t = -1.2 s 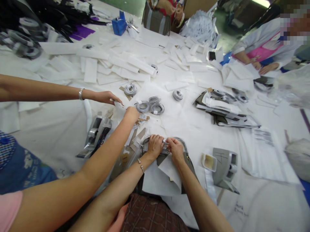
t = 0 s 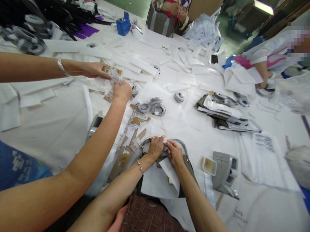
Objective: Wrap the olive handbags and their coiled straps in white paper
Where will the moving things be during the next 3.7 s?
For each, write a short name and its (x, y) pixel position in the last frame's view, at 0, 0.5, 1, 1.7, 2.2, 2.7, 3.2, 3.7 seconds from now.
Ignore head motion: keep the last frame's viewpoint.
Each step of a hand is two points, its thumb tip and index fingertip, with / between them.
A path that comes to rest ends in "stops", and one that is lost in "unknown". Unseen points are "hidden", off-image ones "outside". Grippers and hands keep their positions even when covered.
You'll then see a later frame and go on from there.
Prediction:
olive handbag with gold clasp: (164, 173) (164, 173) (164, 173) (164, 173) (164, 173) (164, 175) (164, 177) (167, 179)
left hand: (163, 143)/(166, 137) (148, 127)/(146, 122) (119, 136)/(133, 133) (162, 143)/(165, 142) (162, 149)/(166, 145) (166, 184)/(170, 171) (164, 182)/(169, 171) (163, 196)/(173, 185)
right hand: (167, 142)/(167, 141) (166, 145)/(166, 146) (166, 146)/(166, 147) (167, 142)/(166, 139) (171, 145)/(170, 137) (178, 183)/(175, 175) (168, 180)/(167, 179) (179, 200)/(174, 185)

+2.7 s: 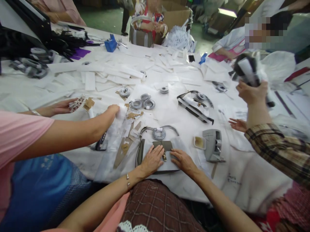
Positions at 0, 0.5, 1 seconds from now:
left hand: (163, 161)/(165, 150) (161, 160)/(165, 151) (162, 171)/(168, 159)
right hand: (173, 159)/(170, 153) (165, 157)/(164, 157) (176, 172)/(169, 159)

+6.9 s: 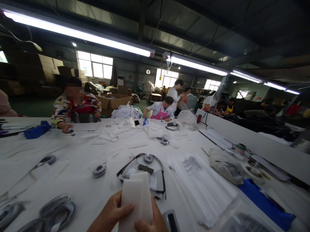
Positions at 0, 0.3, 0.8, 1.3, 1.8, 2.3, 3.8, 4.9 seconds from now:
olive handbag with striped base: (145, 174) (145, 174) (140, 174) (144, 177) (144, 173) (144, 172) (144, 178) (147, 182)
folded white paper pad: (142, 197) (157, 200) (142, 173) (145, 180) (148, 184) (143, 180) (145, 179) (145, 183)
folded white paper pad: (132, 206) outside outside stops
left hand: (132, 205)/(136, 197) (123, 231)/(122, 229) (129, 177)/(130, 174) (137, 178)/(133, 176) (135, 170)/(131, 174) (134, 170)/(131, 174) (151, 178)/(151, 172) (151, 179)/(153, 172)
right hand: outside/(135, 199) (152, 197)/(150, 193) (141, 176)/(143, 166) (139, 180)/(139, 171) (140, 181)/(140, 177) (136, 180)/(138, 173) (156, 181)/(156, 181) (157, 178)/(160, 182)

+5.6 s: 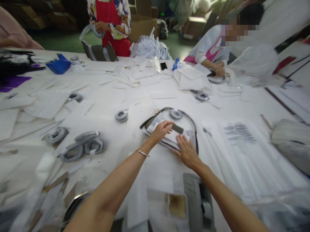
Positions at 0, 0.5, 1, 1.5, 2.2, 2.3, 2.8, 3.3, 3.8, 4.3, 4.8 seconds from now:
folded white paper pad: (137, 197) (137, 197) (137, 197) (137, 197) (137, 197) (137, 197) (138, 192) outside outside outside outside
left hand: (173, 124)/(175, 122) (82, 220)/(95, 206) outside outside outside outside outside outside outside outside outside
right hand: (177, 144)/(179, 133) (166, 162)/(170, 142) outside outside outside outside outside/(135, 200) outside outside outside outside

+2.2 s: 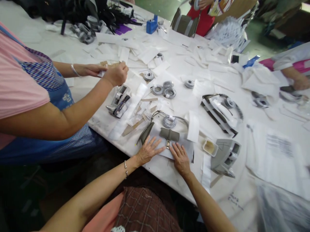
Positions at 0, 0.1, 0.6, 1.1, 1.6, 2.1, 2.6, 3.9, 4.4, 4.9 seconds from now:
folded white paper pad: (193, 127) (193, 127) (195, 124) (174, 127) (165, 147) (163, 147) (165, 145) (163, 145) (161, 143) (159, 145)
left hand: (155, 151)/(165, 148) (156, 155)/(166, 151) (161, 160)/(169, 150) (161, 156)/(169, 151) (158, 158)/(164, 154) (156, 159)/(162, 154) (161, 162)/(168, 155) (170, 156)/(175, 149) (168, 154)/(171, 148) (165, 154)/(170, 150)
right hand: (177, 155)/(170, 147) (177, 156)/(170, 147) (190, 130)/(196, 124) (184, 143)/(185, 127) (177, 157)/(166, 149) (173, 158)/(162, 151) (171, 158)/(163, 150) unknown

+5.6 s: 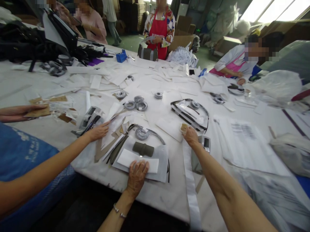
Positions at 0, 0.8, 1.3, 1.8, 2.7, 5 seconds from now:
folded white paper pad: (139, 162) (138, 162) (139, 162) (142, 163) (139, 163) (134, 157)
long white paper strip: (190, 184) (191, 184) (148, 163) outside (147, 177) (145, 170)
left hand: (142, 169)/(149, 163) (144, 169)/(149, 163) (148, 169)/(151, 164) (148, 171)/(151, 165) (143, 170)/(148, 162) (140, 165)/(146, 157)
right hand: (183, 133)/(184, 130) (186, 165)/(186, 166) (149, 154)/(152, 154) outside (158, 154)/(152, 142) unknown

